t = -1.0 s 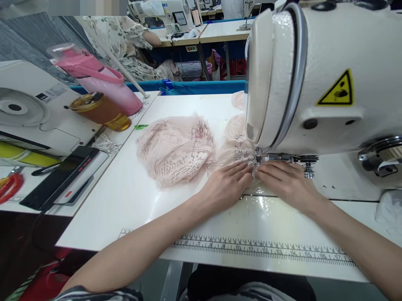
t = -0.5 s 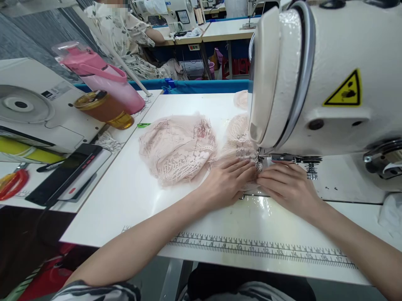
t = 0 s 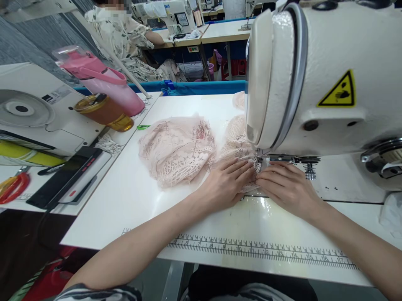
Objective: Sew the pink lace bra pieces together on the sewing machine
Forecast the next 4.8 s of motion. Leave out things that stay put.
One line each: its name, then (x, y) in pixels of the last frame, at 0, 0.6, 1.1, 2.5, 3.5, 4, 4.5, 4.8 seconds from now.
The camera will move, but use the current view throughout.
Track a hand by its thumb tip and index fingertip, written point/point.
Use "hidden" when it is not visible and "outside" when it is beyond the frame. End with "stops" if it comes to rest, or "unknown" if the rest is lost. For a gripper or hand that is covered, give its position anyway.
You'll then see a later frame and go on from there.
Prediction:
left hand: (246, 187)/(255, 170) (252, 190)/(257, 170) (254, 191)/(259, 171) (248, 185)/(256, 171) (249, 182)/(255, 169) (251, 182)/(256, 167) stops
right hand: (266, 182)/(258, 185) (269, 180)/(260, 181) (274, 175)/(266, 175) (265, 177)/(258, 175) (267, 180)/(257, 181) (274, 175)/(261, 176) (272, 175)/(260, 172) (272, 172)/(259, 171)

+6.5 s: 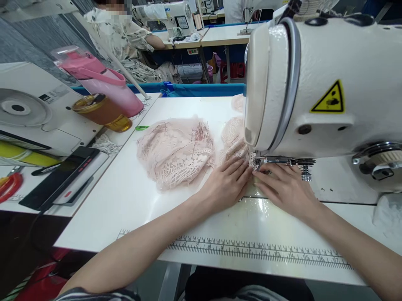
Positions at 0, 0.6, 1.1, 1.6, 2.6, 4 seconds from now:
pink lace bra piece: (236, 152) (234, 149) (234, 141) (233, 134) stops
pink lace bra piece: (177, 156) (177, 156) (177, 156) (174, 163) (247, 216) (242, 184)
left hand: (250, 183)/(253, 168) (251, 182)/(252, 166) (251, 166)/(251, 154) (170, 175)/(177, 179) (258, 204)/(263, 183) (250, 184)/(259, 169)

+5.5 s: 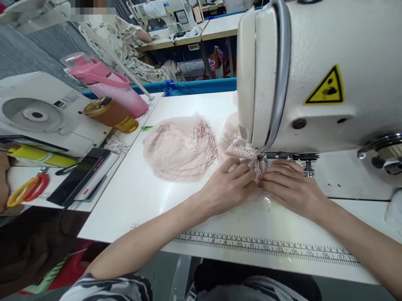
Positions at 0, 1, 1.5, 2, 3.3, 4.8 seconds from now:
pink lace bra piece: (242, 166) (238, 160) (236, 158) (236, 158) (235, 153) (233, 149)
left hand: (250, 179)/(249, 185) (243, 182)/(257, 169) (243, 181)/(256, 165) (250, 183)/(256, 164) (248, 183)/(258, 170) (252, 183)/(255, 166)

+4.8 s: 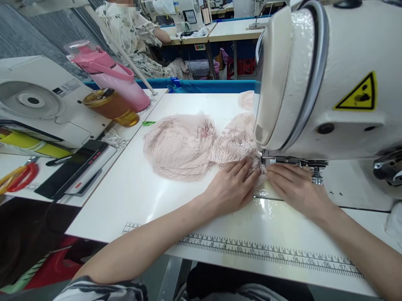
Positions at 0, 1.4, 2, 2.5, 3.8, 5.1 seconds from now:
left hand: (255, 186)/(259, 170) (245, 178)/(255, 168) (255, 188)/(247, 194) (249, 198)/(262, 173) (253, 196)/(263, 170) (250, 186)/(259, 176)
right hand: (277, 178)/(267, 176) (272, 177)/(264, 177) (260, 196)/(257, 201) (263, 198)/(257, 200) (269, 191)/(262, 196) (273, 187)/(261, 190)

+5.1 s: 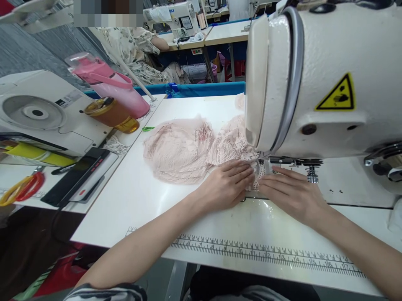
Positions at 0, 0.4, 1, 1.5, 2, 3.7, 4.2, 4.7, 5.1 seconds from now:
pink lace bra piece: (178, 151) (178, 151) (178, 151) (178, 151) (178, 151) (178, 151) (178, 157) (168, 157) (9, 133)
left hand: (248, 187)/(257, 177) (248, 183)/(256, 173) (253, 189)/(259, 172) (255, 189)/(260, 169) (255, 188)/(257, 171) (254, 187)/(259, 172) (184, 149)/(189, 156) (162, 140)/(158, 147) outside
right hand: (272, 188)/(260, 191) (272, 183)/(261, 186) (272, 179)/(261, 178) (273, 174)/(262, 171) (271, 177)/(263, 173) unknown

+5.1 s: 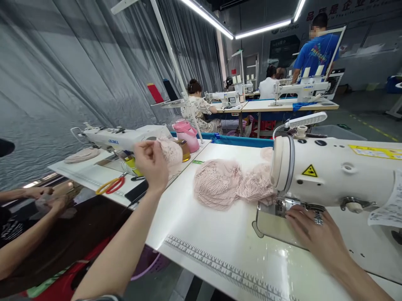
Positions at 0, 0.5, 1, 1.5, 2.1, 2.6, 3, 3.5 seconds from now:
pink lace bra piece: (168, 157) (260, 254) (265, 240) (264, 232) (263, 232) (263, 228) (262, 223) (265, 220)
left hand: (160, 141)/(157, 143) (262, 196)/(261, 200) (286, 242)/(285, 219) (282, 232)/(282, 211) (282, 231)/(283, 211) (283, 232)/(284, 211) (261, 275)/(260, 269) (256, 243)/(267, 239)
right hand: (293, 217)/(290, 212) (298, 214)/(292, 209) (299, 219)/(286, 214) (296, 223)/(283, 210) (299, 223)/(285, 211) (299, 218)/(288, 210) (293, 235)/(285, 238) (294, 238)/(284, 235)

